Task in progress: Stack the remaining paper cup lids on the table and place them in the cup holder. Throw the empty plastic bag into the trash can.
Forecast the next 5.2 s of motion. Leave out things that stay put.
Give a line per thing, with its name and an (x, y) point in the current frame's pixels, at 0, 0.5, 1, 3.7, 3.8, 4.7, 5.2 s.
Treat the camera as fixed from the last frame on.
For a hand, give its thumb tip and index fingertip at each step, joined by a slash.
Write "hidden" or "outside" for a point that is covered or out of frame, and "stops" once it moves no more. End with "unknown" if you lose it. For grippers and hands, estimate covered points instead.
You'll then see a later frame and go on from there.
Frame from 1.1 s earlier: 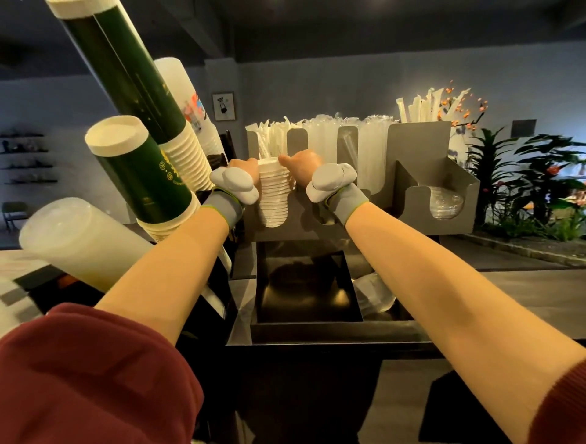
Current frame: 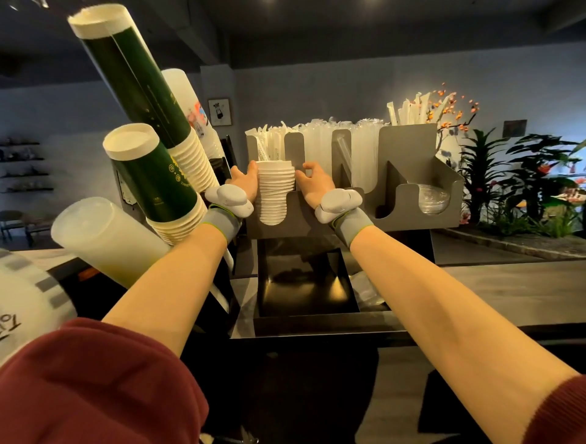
left hand: (251, 163)/(232, 169) (274, 251)/(260, 257) (346, 418)/(351, 424) unknown
right hand: (295, 170)/(302, 166) (336, 256)/(337, 248) (425, 439)/(412, 436) unknown

